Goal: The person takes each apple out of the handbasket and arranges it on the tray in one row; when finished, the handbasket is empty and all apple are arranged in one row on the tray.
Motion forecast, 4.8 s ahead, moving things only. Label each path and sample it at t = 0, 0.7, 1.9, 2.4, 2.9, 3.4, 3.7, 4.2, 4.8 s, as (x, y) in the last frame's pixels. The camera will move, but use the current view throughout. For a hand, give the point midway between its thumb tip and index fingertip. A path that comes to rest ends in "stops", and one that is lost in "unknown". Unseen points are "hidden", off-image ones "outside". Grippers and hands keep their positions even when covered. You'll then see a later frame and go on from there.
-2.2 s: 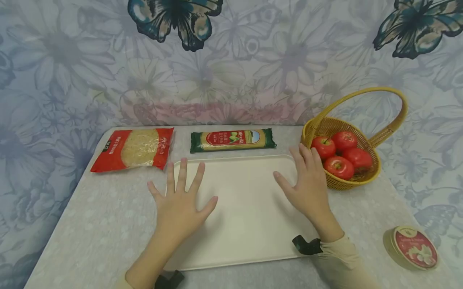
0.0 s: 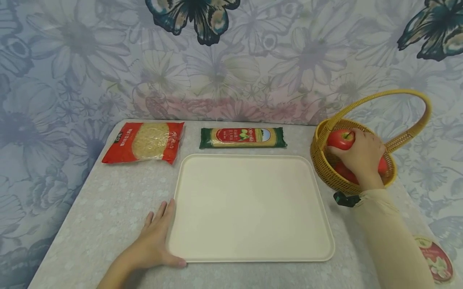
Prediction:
red apple: (341, 140) (339, 145) (208, 174) (193, 177) stops
right hand: (334, 139) (329, 139) (199, 172) (184, 176) (180, 177) (180, 177) (186, 174) (238, 166) (332, 161)

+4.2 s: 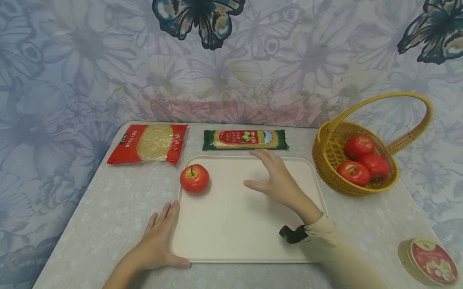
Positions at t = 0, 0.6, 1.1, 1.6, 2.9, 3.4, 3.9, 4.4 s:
red apple: (354, 173) (354, 173) (352, 171) (347, 167) (351, 158) (330, 156) (271, 166) (240, 174)
right hand: (241, 166) (334, 162) (341, 166) (336, 163) (343, 154) (321, 155) (264, 166) (233, 174)

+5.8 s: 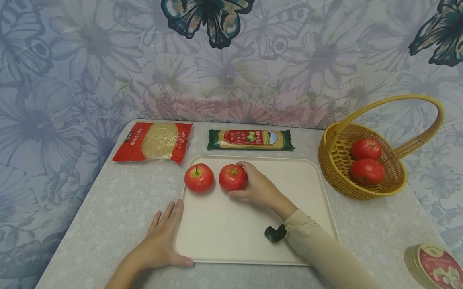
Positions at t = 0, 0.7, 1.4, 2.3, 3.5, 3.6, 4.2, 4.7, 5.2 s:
red apple: (367, 172) (367, 172) (365, 170) (362, 170) (360, 172) (361, 171) (366, 161) (332, 164) (289, 172)
right hand: (227, 179) (265, 168) (353, 159) (358, 167) (350, 171) (351, 169) (355, 158) (323, 163) (279, 171)

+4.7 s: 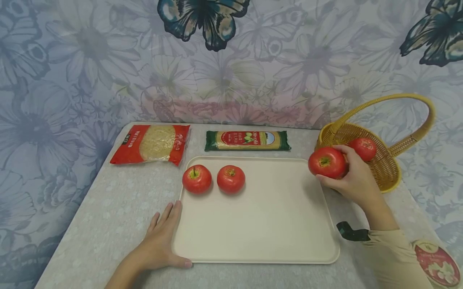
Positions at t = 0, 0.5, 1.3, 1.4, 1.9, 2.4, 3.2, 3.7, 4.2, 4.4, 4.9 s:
red apple: (328, 163) (285, 171) (268, 180) stops
right hand: (319, 162) (276, 170) (259, 178) (258, 178) (259, 178) (261, 178) (285, 165) (329, 150) (352, 145) stops

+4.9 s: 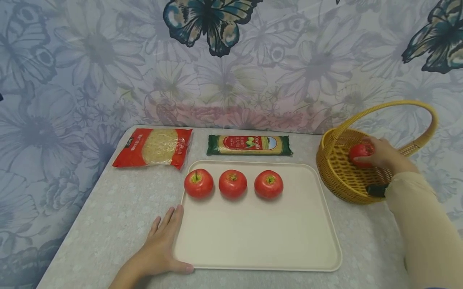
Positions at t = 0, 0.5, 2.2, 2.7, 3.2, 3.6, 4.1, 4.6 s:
red apple: (362, 154) (360, 155) (357, 158) (357, 159) (360, 157) (363, 159) (340, 177) (309, 186)
right hand: (353, 150) (351, 152) (351, 161) (353, 161) (353, 161) (351, 159) (330, 175) (300, 185)

